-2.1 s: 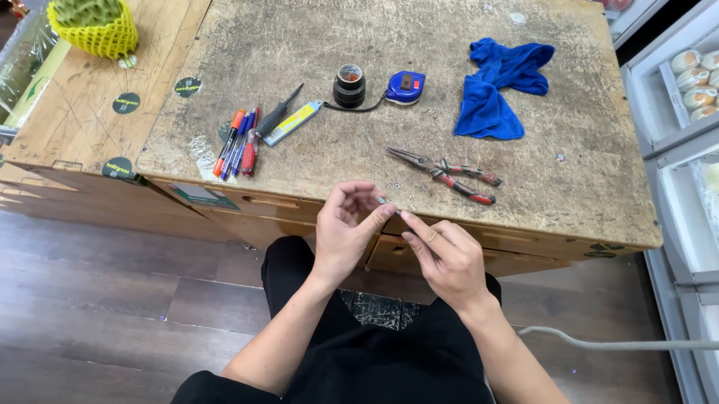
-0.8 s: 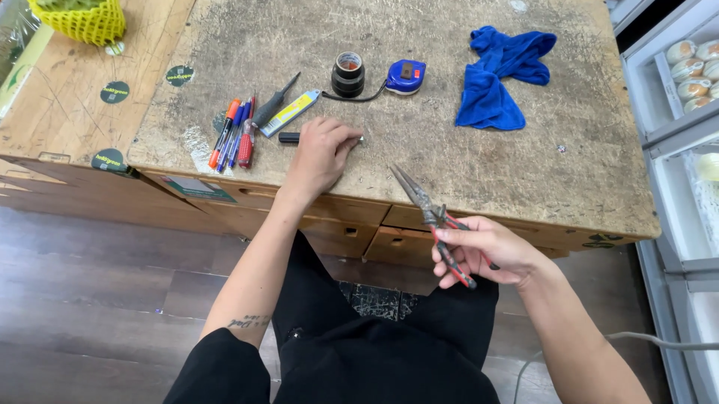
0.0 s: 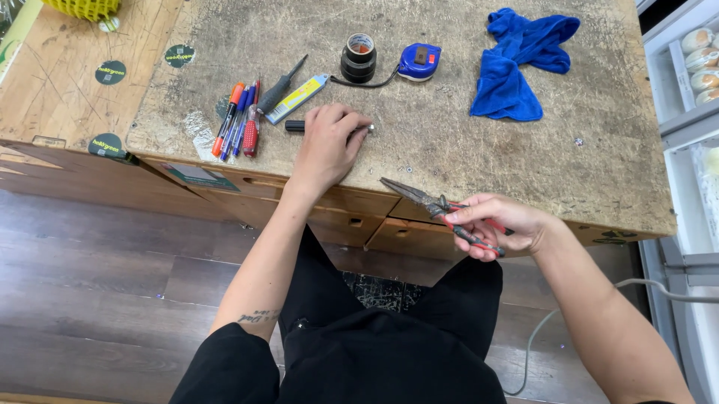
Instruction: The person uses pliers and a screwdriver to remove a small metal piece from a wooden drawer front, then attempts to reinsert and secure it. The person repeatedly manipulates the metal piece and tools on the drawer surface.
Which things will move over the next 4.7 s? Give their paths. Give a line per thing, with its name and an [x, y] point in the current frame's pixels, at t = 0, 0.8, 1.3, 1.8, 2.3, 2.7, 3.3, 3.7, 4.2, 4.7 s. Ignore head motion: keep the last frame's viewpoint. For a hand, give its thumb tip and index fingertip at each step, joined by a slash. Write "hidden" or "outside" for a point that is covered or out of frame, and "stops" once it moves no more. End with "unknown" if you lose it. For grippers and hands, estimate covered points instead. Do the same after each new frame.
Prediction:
red and black needle-nose pliers: [444, 210] [453, 172] [447, 170] [444, 168] [442, 163] [440, 162] [448, 174] stops
black-handled screwdriver with silver shaft: [328, 127] [326, 128] [328, 128] [328, 128] [328, 129] [327, 127] [333, 129] [384, 230] [401, 196] [405, 192]
left hand: [365, 132]/[367, 125] [365, 133]/[364, 126] [365, 133]/[364, 126] [365, 133]/[364, 127] [366, 133]/[365, 128] [366, 132]/[364, 128] [339, 136]/[332, 118] [377, 238]/[374, 225] [404, 200]/[396, 210] [409, 199]/[403, 206]
right hand: [449, 215]/[450, 234] [466, 163]/[468, 168] [446, 166]/[461, 166] [448, 163]/[465, 160] [449, 152]/[467, 152] [445, 164]/[458, 143] [468, 165]/[466, 160] [468, 158]/[463, 156] [466, 160]/[462, 158] [465, 167]/[462, 160]

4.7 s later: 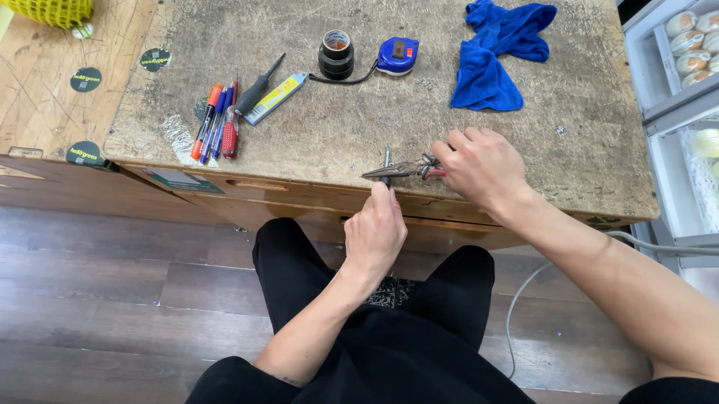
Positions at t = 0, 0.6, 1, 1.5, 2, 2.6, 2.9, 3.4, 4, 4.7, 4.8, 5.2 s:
red and black needle-nose pliers: [429, 167] [448, 186] [424, 216] [413, 201] [387, 153] [383, 140] [381, 139] [386, 138] [376, 137] [381, 124] [383, 127] [376, 109]
black-handled screwdriver with silver shaft: [385, 186] [357, 173] [335, 132] [303, 107] stops
left hand: [392, 193]/[387, 200] [362, 186]/[352, 178] [329, 133]/[329, 127] [378, 221]/[394, 150] [414, 178]/[411, 122] [383, 131]/[393, 94] [379, 123]/[392, 92] [382, 138]/[393, 109] [370, 171]/[370, 137] [378, 157]/[377, 125] [380, 158]/[378, 125] [378, 137]/[375, 109]
right hand: [448, 159]/[444, 152] [441, 198]/[436, 211] [422, 223]/[410, 241] [408, 206]/[400, 226] [378, 153]/[420, 82] [373, 130]/[360, 80] [365, 110]/[358, 90] [381, 95]/[376, 106] [357, 78]/[353, 110] [365, 61]/[359, 97] [366, 62]/[360, 98] [355, 30]/[365, 72]

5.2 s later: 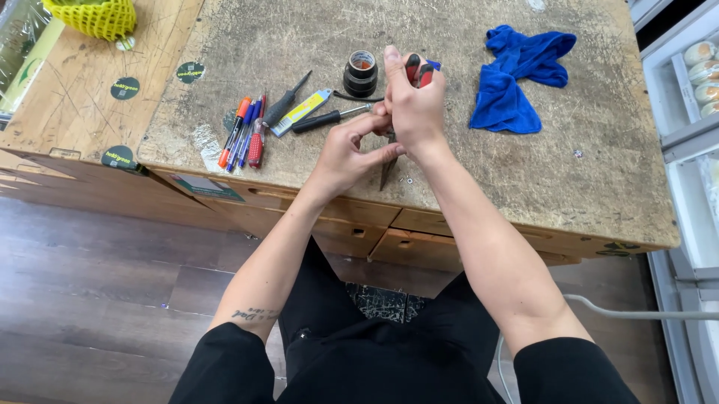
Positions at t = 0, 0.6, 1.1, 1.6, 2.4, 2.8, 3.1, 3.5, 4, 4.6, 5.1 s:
red and black needle-nose pliers: [402, 123] [406, 139] [434, 155] [535, 100] [444, 161] [439, 163] [434, 164] [432, 159] [432, 162] [424, 163] [415, 163]
left hand: [402, 150]/[400, 123] [369, 141]/[388, 136] [354, 114]/[358, 130] [354, 120]/[355, 137] [360, 118]/[363, 133] stops
right hand: [387, 49]/[394, 88] [397, 78]/[406, 111] [469, 85]/[464, 121] [604, 41]/[564, 72] [479, 119]/[480, 114] [472, 128]/[480, 120] [463, 132]/[474, 119] [459, 133]/[472, 117] [461, 133]/[474, 118] [432, 128]/[454, 125] [422, 107]/[427, 135]

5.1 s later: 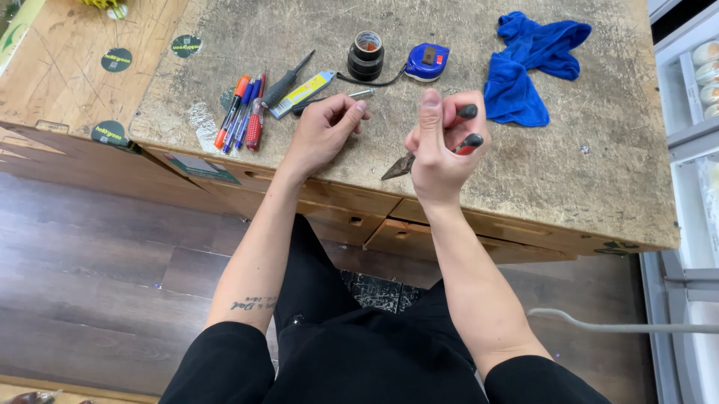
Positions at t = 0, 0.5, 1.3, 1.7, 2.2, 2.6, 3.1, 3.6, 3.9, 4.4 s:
red and black needle-nose pliers: [425, 151] [434, 148] [434, 145] [434, 144] [435, 149] [430, 156] [430, 142] [431, 150] [449, 170] [439, 193]
black-handled screwdriver with silver shaft: [333, 102] [333, 102] [333, 102] [333, 102] [333, 102] [333, 102] [333, 102] [333, 102] [335, 99] [321, 190]
left hand: [365, 103]/[366, 120] [363, 100]/[366, 117] [357, 97]/[360, 113] [358, 96]/[360, 116] [359, 96]/[360, 116] [360, 96]/[360, 115] [359, 97]/[362, 115] [349, 89]/[346, 87] [342, 108]/[330, 99] [325, 196]/[324, 186]
right hand: [436, 92]/[439, 122] [485, 78]/[460, 115] [485, 70]/[465, 109] [486, 70]/[467, 108] [488, 82]/[467, 117] [476, 89]/[455, 126] [470, 78]/[452, 115] [466, 90]/[444, 118] [478, 139]/[468, 143] [451, 189]/[443, 177]

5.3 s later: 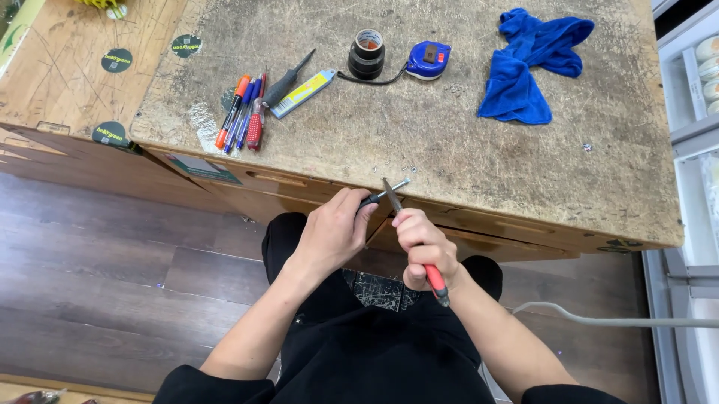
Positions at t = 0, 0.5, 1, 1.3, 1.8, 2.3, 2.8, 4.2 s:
red and black needle-nose pliers: [411, 233] [437, 213] [455, 174] [443, 183] [491, 180] [472, 186] [476, 176] [479, 172]
black-handled screwdriver with silver shaft: [372, 199] [371, 202] [369, 228] [376, 222] [381, 219] [396, 218] [393, 218] [404, 219]
left hand: [373, 207]/[370, 195] [373, 209]/[370, 199] [375, 226]/[368, 229] [383, 221]/[374, 225] [388, 209]/[376, 213] [400, 205]/[387, 212] [400, 206]/[387, 212] [409, 203]/[391, 223]
right hand: [415, 273]/[406, 263] [458, 227]/[441, 222] [426, 198]/[429, 188] [415, 206]/[415, 200] [563, 167]/[533, 170] [533, 157]/[512, 169] [532, 143]/[515, 155] [508, 154]/[512, 146]

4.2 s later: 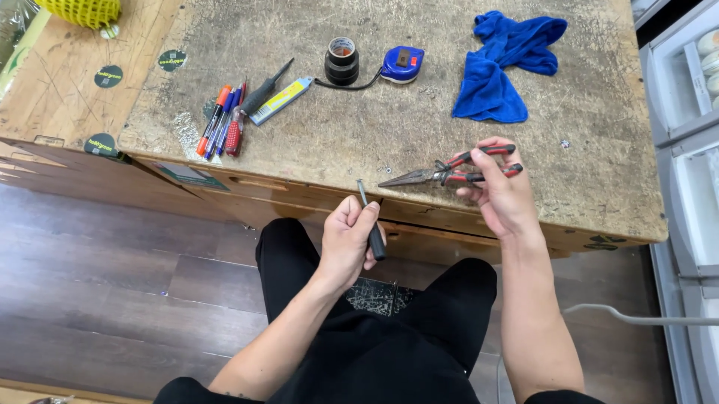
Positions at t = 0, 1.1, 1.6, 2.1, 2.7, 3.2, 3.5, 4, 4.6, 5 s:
red and black needle-nose pliers: [448, 173] [434, 169] stops
black-handled screwdriver with silver shaft: [371, 220] [327, 210] [334, 212] [342, 215] [340, 217] [347, 214] [347, 218] [337, 220] [313, 153] [324, 144]
left hand: [375, 204]/[357, 224] [338, 208]/[329, 206] [347, 214]/[339, 206] [354, 213]/[347, 209] [354, 212]/[345, 215] [357, 215]/[352, 210] [358, 219]/[351, 209] [347, 221]/[339, 209] [319, 163]/[329, 162] [327, 149]/[339, 157]
right hand: [474, 154]/[479, 146] [431, 181]/[451, 161] [434, 181]/[453, 161] [436, 184]/[455, 162] [435, 184]/[455, 163] [435, 184]/[455, 162] [435, 186]/[456, 164] [434, 188]/[456, 165] [432, 184]/[453, 163] [431, 184]/[449, 161]

